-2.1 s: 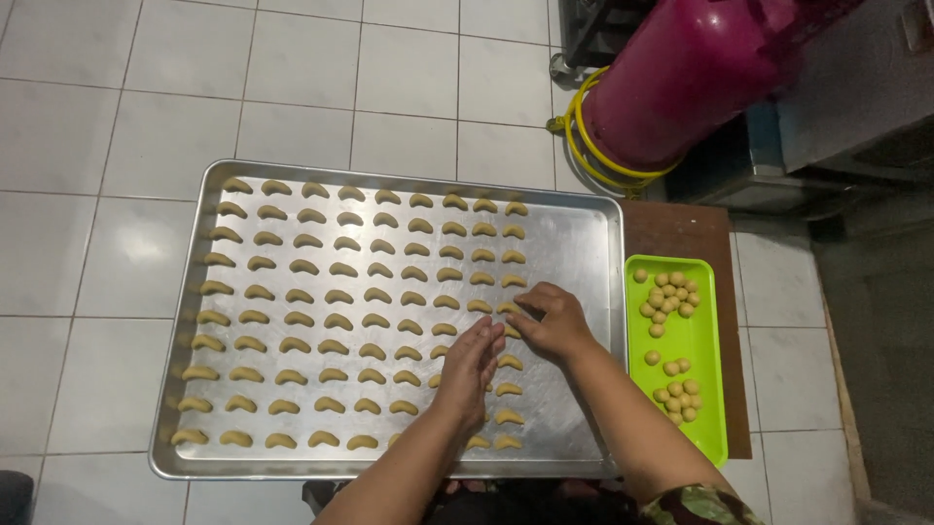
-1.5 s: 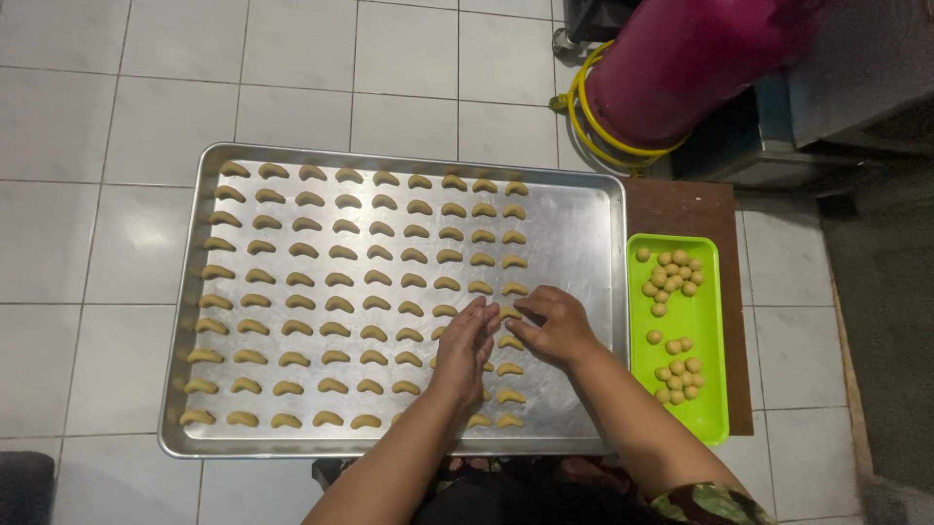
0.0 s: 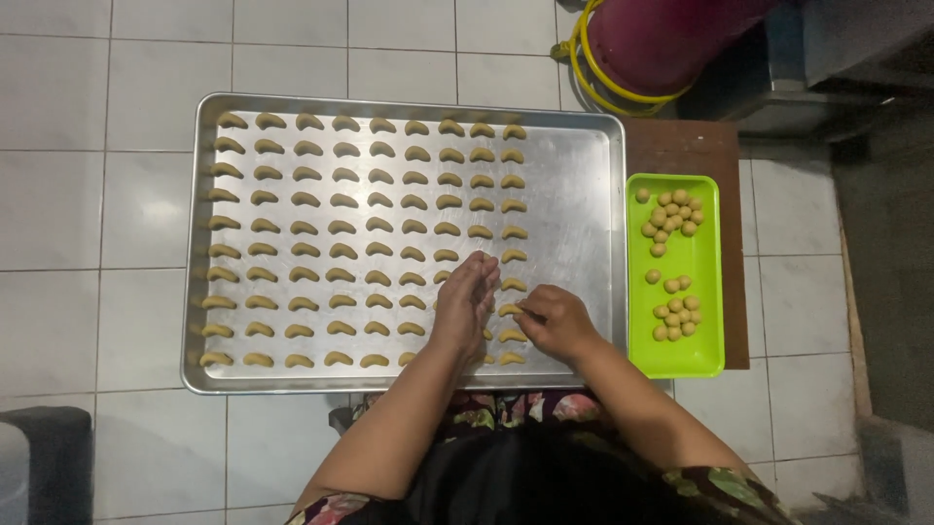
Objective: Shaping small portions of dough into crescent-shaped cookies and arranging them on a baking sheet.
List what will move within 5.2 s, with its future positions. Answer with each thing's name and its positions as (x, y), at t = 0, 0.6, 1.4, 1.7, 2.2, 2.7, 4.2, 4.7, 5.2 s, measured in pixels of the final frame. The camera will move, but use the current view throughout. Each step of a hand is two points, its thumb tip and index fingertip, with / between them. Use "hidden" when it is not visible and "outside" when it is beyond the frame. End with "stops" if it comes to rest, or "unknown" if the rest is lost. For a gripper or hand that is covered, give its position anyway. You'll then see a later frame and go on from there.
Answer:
left hand: (478, 264)/(480, 255) (487, 268)/(487, 262) (506, 291)/(544, 269) (492, 442)/(560, 299) (503, 321)/(551, 294) (500, 329)/(585, 323) (493, 321)/(557, 292) (487, 314)/(562, 285) (491, 299)/(565, 282)
right hand: (517, 314)/(517, 307) (634, 267)/(634, 261) (525, 377)/(558, 279) (535, 397)/(571, 293) (553, 394)/(603, 288) (505, 482)/(544, 339) (546, 404)/(600, 287) (530, 437)/(569, 303) (509, 360)/(576, 280)

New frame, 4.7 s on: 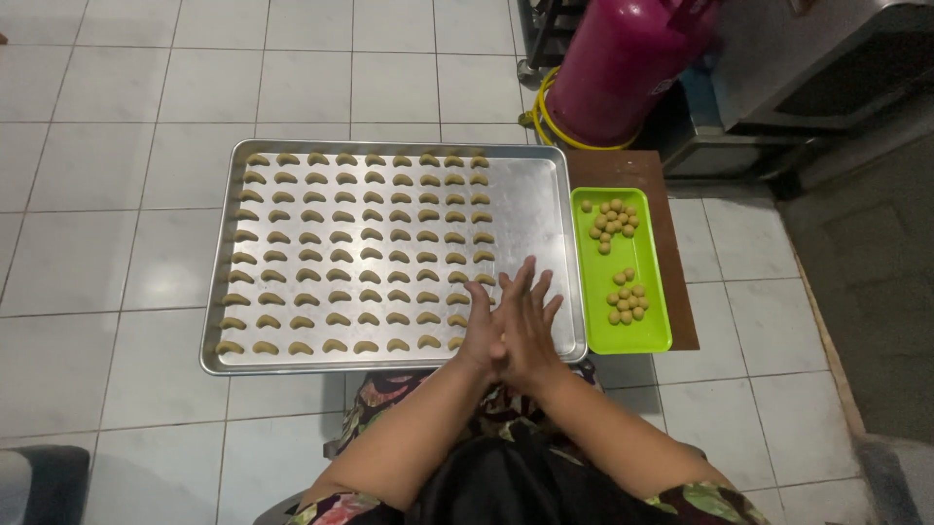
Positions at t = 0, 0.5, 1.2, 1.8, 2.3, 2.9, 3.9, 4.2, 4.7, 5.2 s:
small tan dough piece: hidden hidden (514, 311) (513, 236) (503, 166) stops
handful of dough balls: (628, 300) (628, 300) (628, 300) (628, 300) (628, 300) (628, 300) (609, 290) (603, 286) (526, 294) hidden
left hand: (460, 287)/(524, 269) (461, 271)/(525, 265) (477, 258)/(510, 258) (470, 220)/(480, 219) (458, 224)/(473, 228) (473, 238)/(481, 238) (520, 282)/(524, 287) (494, 272)/(500, 276) (477, 273)/(484, 278) (497, 266)/(526, 273)
right hand: (491, 363)/(522, 267) (478, 320)/(530, 257) (511, 320)/(511, 304) (517, 243)/(517, 235) (508, 175)/(509, 166) (503, 183)/(514, 161) (602, 284)/(623, 273) (583, 281)/(590, 271) (514, 293)/(523, 282) (498, 325)/(501, 302)

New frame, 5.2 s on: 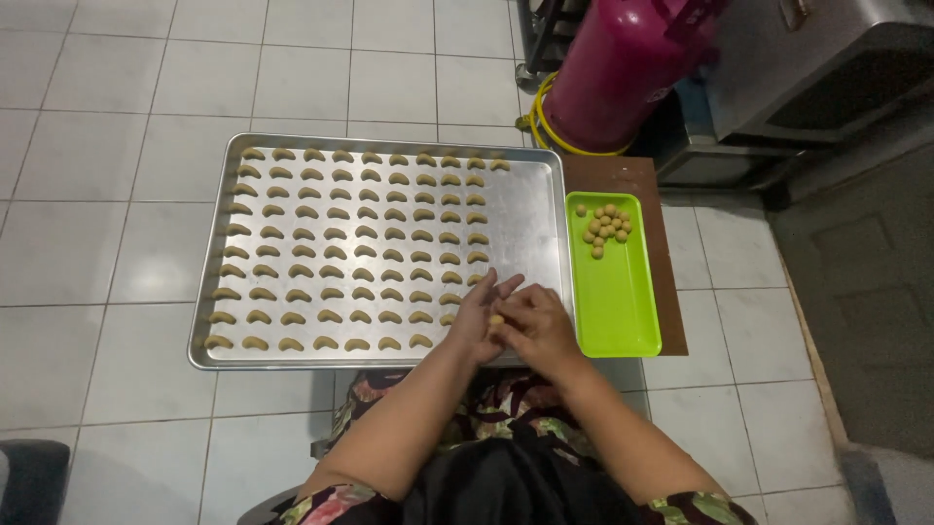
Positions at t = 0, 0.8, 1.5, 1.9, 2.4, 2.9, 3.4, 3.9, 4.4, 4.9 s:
small tan dough piece: (496, 319) hidden hidden hidden hidden hidden hidden hidden (488, 344) (494, 315)
left hand: (492, 269)/(522, 277) (457, 314)/(525, 270) (445, 381)/(510, 294) (442, 309)/(516, 294) (440, 314)/(504, 297) (419, 310)/(520, 280) (434, 327)/(510, 296) (433, 307)/(511, 288) (428, 296)/(509, 287) (453, 271)/(486, 276)
right hand: (492, 329)/(496, 306) (469, 380)/(507, 283) (472, 384)/(515, 289) (450, 438)/(483, 313) (481, 354)/(528, 272) (444, 433)/(481, 314) (483, 332)/(540, 271) (461, 417)/(494, 301) (475, 328)/(526, 259) (490, 322)/(489, 304)

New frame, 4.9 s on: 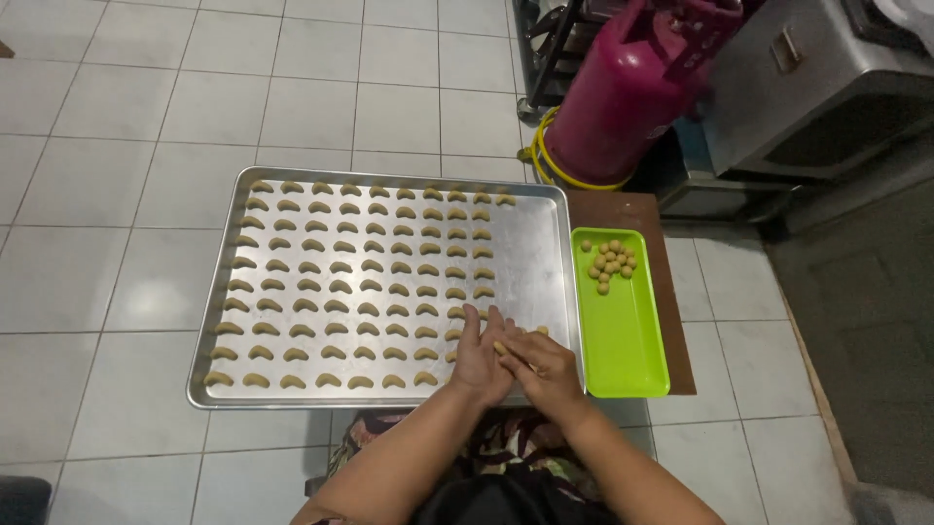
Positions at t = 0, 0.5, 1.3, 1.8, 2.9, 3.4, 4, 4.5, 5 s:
small tan dough piece: (501, 349) (507, 291) (514, 227) (509, 227) stops
small tan dough piece: hidden hidden (521, 327) (521, 327) (515, 349) hidden hidden hidden hidden
left hand: (460, 305)/(492, 308) (509, 271)/(521, 281) (462, 255)/(478, 254) (473, 266)/(479, 263) (476, 286)/(543, 300) (458, 316)/(528, 312) (461, 327)/(543, 322) (451, 338)/(518, 319) (458, 447)/(513, 323)
right hand: (498, 357)/(498, 338) (508, 318)/(504, 313) (515, 222)/(516, 214) (511, 223)/(512, 214) (521, 318)/(519, 279) (467, 443)/(502, 328) (463, 464)/(500, 338) (505, 391)/(549, 302) (491, 422)/(531, 315)

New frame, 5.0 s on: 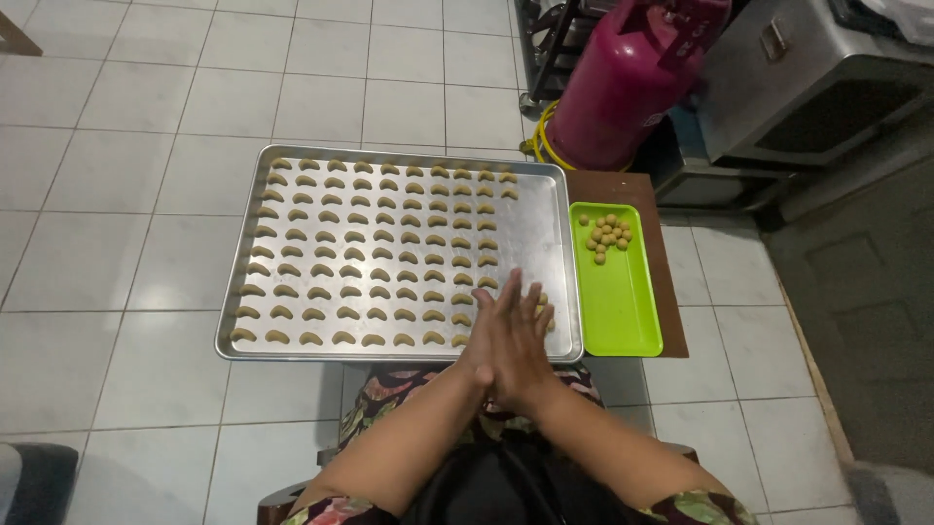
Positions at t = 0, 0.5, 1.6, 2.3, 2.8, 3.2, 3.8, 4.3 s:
small tan dough piece: hidden hidden hidden hidden hidden hidden (512, 324) (523, 302)
left hand: (465, 379)/(515, 278) (459, 273)/(530, 271) (465, 293)/(522, 288) (468, 293)/(522, 286) (461, 294)/(527, 274) (460, 290)/(531, 288) (466, 283)/(509, 289) (514, 273)/(515, 270)
right hand: (494, 363)/(531, 274) (504, 354)/(541, 273) (507, 337)/(548, 263) (501, 314)/(552, 263) (503, 312)/(546, 259) (491, 338)/(531, 272) (510, 333)/(512, 316) (514, 323)/(511, 319)

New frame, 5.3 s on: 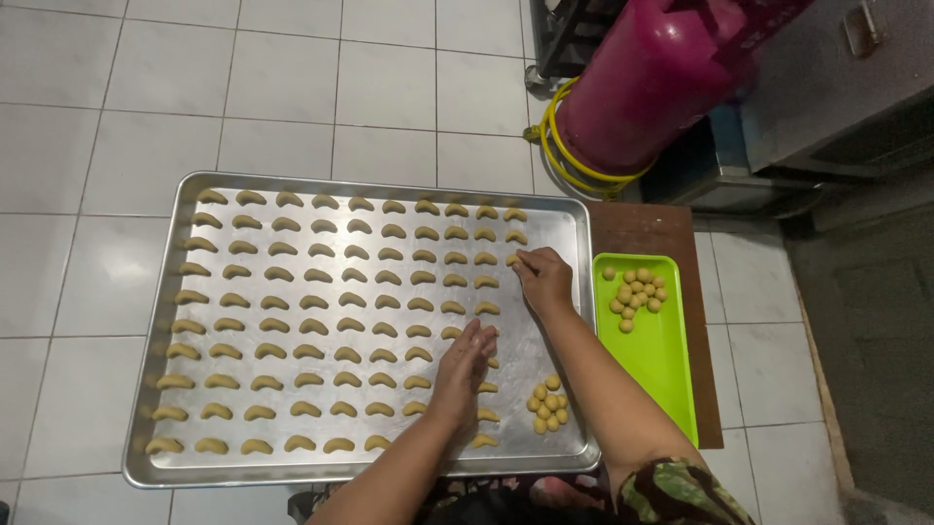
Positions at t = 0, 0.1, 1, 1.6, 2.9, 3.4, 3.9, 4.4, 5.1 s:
left hand: (479, 335)/(476, 321) (478, 336)/(475, 321) (496, 352)/(529, 348) outside/(538, 412) (469, 440)/(548, 407) (471, 439)/(566, 421) (464, 430)/(558, 398) (481, 443)/(569, 421) (480, 444)/(572, 428)
right hand: (513, 264)/(516, 252) (515, 263)/(517, 251) (499, 422)/(502, 412) outside/(518, 424) outside/(523, 438) outside/(570, 400) outside/(529, 427) outside/(564, 401) outside/(564, 401)

